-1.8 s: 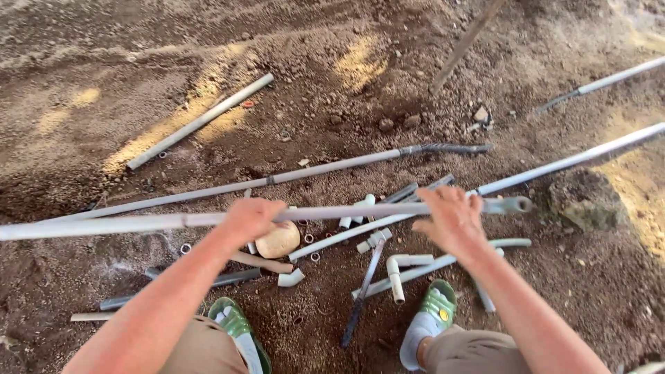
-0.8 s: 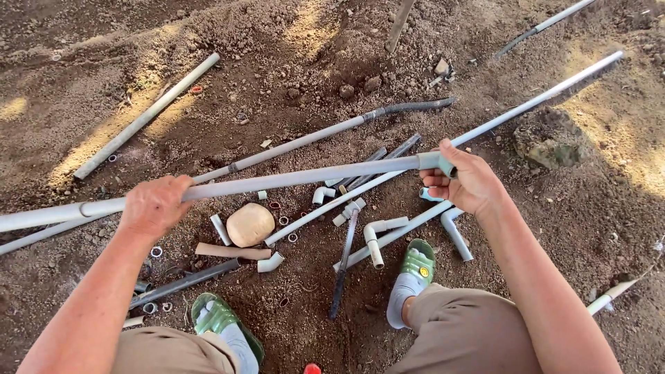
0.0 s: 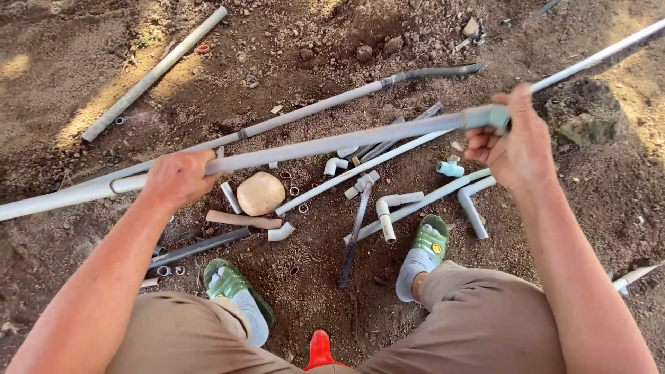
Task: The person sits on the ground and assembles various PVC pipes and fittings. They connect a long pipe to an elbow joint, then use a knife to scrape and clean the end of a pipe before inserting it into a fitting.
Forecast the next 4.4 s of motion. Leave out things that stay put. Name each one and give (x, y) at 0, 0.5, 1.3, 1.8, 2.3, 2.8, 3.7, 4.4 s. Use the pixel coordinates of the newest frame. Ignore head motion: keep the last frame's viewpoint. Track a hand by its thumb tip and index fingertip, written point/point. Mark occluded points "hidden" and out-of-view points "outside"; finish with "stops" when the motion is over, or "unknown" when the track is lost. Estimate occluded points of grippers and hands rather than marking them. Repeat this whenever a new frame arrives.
long grey pipe with elbow end: (322, 145) (398, 119) (447, 113) (457, 113) (470, 115) (467, 101) (459, 101) (418, 114)
short white straight pipe: (52, 201) (105, 248) (234, 219) (200, 215) (151, 234) (167, 252) stops
left hand: (218, 171)/(205, 173) (286, 171)/(275, 169) (294, 203)/(287, 157) (248, 216)/(258, 190) (181, 231)/(178, 218) (282, 190)/(267, 164) (310, 213)/(285, 208) (297, 210)/(289, 173)
right hand: (516, 86)/(494, 100) (348, 175)/(344, 159) (384, 124)/(371, 142) (420, 104)/(402, 120) (476, 91)/(467, 101) (432, 89)/(418, 110) (441, 89)/(444, 96) (398, 119)/(399, 123)

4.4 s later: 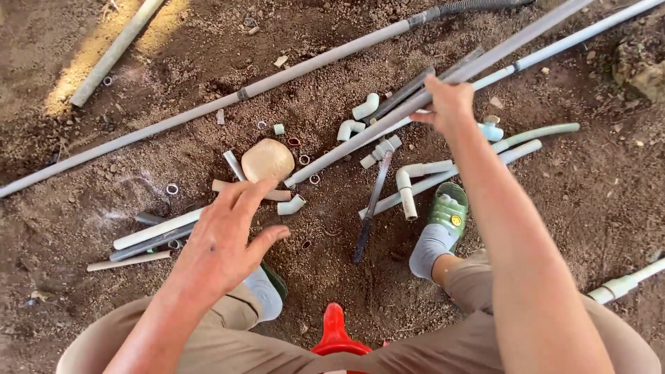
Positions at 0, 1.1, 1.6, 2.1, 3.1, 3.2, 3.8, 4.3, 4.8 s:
long grey pipe with elbow end: (457, 76) (407, 92) stops
L-shaped off-white pipe assembly: (404, 173) (403, 169) (416, 134) (199, 131) (180, 124) (188, 126) (193, 135) (174, 142) (240, 166)
saw blade knife with black handle: (372, 207) (372, 207) (372, 207) (372, 207) (372, 207) (372, 207) (375, 196) (360, 174) (337, 116)
small white elbow fitting: (292, 206) (292, 206) (292, 206) (295, 201) (302, 189) (303, 188) (317, 177) stops
left hand: (284, 234)/(274, 182) (278, 223)/(275, 173) (254, 196)/(248, 156) (231, 128)/(184, 85) (201, 121)/(154, 74) (207, 122)/(166, 75) (220, 136)/(194, 93) (207, 136)/(187, 108) (266, 181)/(261, 149)
right hand: (429, 80)/(429, 86) (403, 171)/(419, 166) (403, 153)/(410, 156) (230, 187)/(230, 163) (305, 201)/(303, 182) (306, 201)/(305, 181) (355, 210)/(377, 212) (349, 201)/(352, 202) (317, 144)/(298, 141)

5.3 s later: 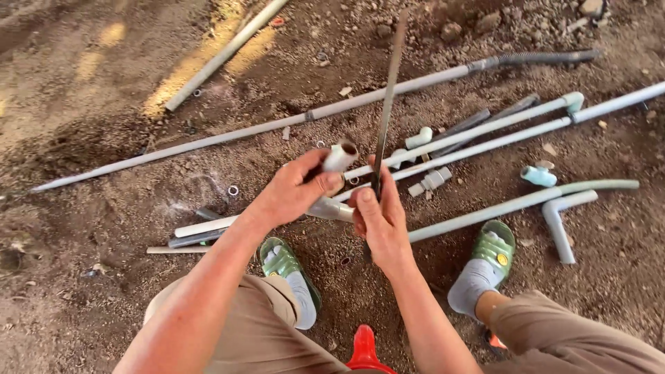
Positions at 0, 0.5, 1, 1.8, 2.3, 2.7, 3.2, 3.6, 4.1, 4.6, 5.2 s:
L-shaped off-white pipe assembly: (315, 195) (244, 166) (238, 169) (240, 180) (215, 184) (210, 183) (228, 187) (245, 189) (357, 207) (372, 245) (372, 245)
saw blade knife with black handle: (383, 130) (263, 192) (222, 218) (469, 183) (452, 216) (460, 213) (504, 192) (485, 187) (441, 212) (307, 242) (212, 273)
grey pipe with green end: (519, 203) (519, 203) (519, 203) (519, 203) (524, 205) (527, 200) (532, 167) (523, 131) (498, 115) (335, 114) (235, 94)
left hand: (341, 175)/(340, 162) (267, 130)/(264, 135) (251, 139)/(247, 148) (287, 141)/(269, 156) (278, 145)/(265, 155) (274, 146)/(260, 161) (290, 148)/(277, 161) (303, 154)/(287, 167) (323, 159)/(325, 147) (269, 119)/(297, 119) (243, 111)/(249, 102)
right hand: (366, 187)/(370, 163) (343, 224)/(337, 189) (324, 237)/(319, 206) (453, 185)/(450, 186) (420, 224)/(433, 236) (427, 227)/(433, 234) (463, 176)/(461, 180) (432, 177)/(435, 178) (393, 188)/(402, 191) (288, 252)/(300, 234) (273, 267)/(287, 247)

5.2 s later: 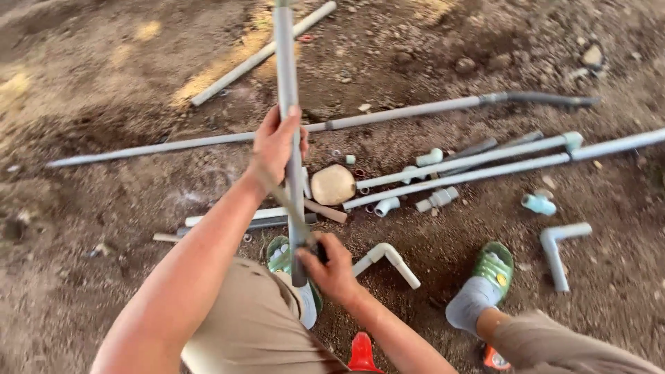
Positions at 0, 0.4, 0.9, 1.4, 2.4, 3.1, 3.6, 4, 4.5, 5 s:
saw blade knife with black handle: (291, 213) (367, 209) (382, 218) (341, 197) (349, 201) (345, 198) (337, 196) stops
grey pipe with green end: (288, 93) (221, 81) (228, 222) (235, 228) (239, 219) (229, 204) (232, 210) (231, 209) (232, 215) (232, 219)
left hand: (295, 107)/(295, 103) (231, 114)/(215, 91) (227, 232)/(226, 216) (228, 240)/(228, 226) (319, 197)/(318, 187) (314, 200)/(323, 188) (318, 197)/(321, 190) (327, 191)/(320, 185) (330, 186)/(325, 188) (331, 187)/(326, 189)
right hand: (296, 253)/(309, 237) (355, 206)/(354, 208) (370, 215)/(371, 218) (347, 218)/(350, 207) (353, 206)/(352, 203) (352, 206)/(349, 202) (345, 206)/(343, 204) stops

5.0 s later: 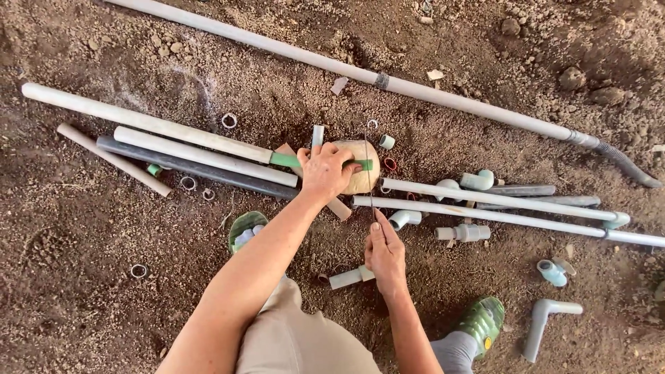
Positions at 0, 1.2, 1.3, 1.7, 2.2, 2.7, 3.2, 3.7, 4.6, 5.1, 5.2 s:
saw blade knife with black handle: (372, 202) (371, 185) (371, 194) (371, 178) (370, 206) (370, 198) (368, 175) (370, 183) (367, 177) stops
right hand: (378, 225)/(375, 211) (373, 201)/(373, 189) (373, 217)/(373, 205) (374, 196)/(373, 185) (374, 229)/(374, 216) (371, 223)/(371, 209) (371, 190)/(373, 176) (373, 201)/(373, 187) (368, 192)/(370, 180) (370, 189)/(371, 177) (369, 183)/(371, 172)

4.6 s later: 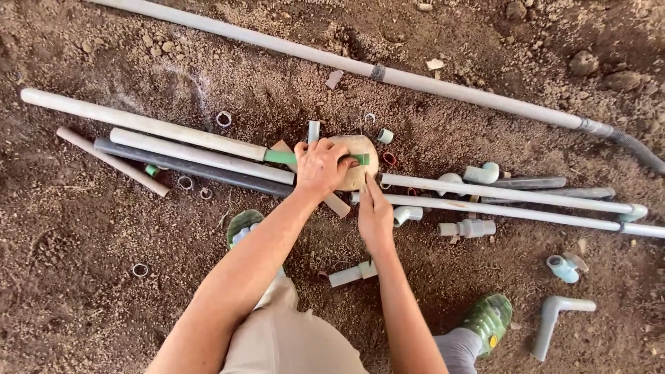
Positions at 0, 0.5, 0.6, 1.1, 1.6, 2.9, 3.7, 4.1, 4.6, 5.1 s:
saw blade knife with black handle: (365, 172) (367, 170) (366, 168) (368, 195) (368, 206) (364, 171) stops
left hand: (357, 160)/(344, 155) (358, 161)/(346, 156) (358, 160)/(346, 156) (357, 161)/(345, 157) (357, 159)/(346, 156) (355, 157)/(344, 153) (352, 159)/(343, 151) (343, 166)/(321, 157) (350, 161)/(326, 160) (350, 163)/(320, 163)
right hand: (365, 188)/(368, 175) (368, 185)/(370, 172) (366, 179)/(369, 167) (370, 217)/(371, 201) (370, 230)/(370, 214) (366, 186)/(369, 172) (366, 181)/(369, 169) (368, 184)/(369, 171) (371, 183)/(372, 170) (363, 183)/(367, 168)

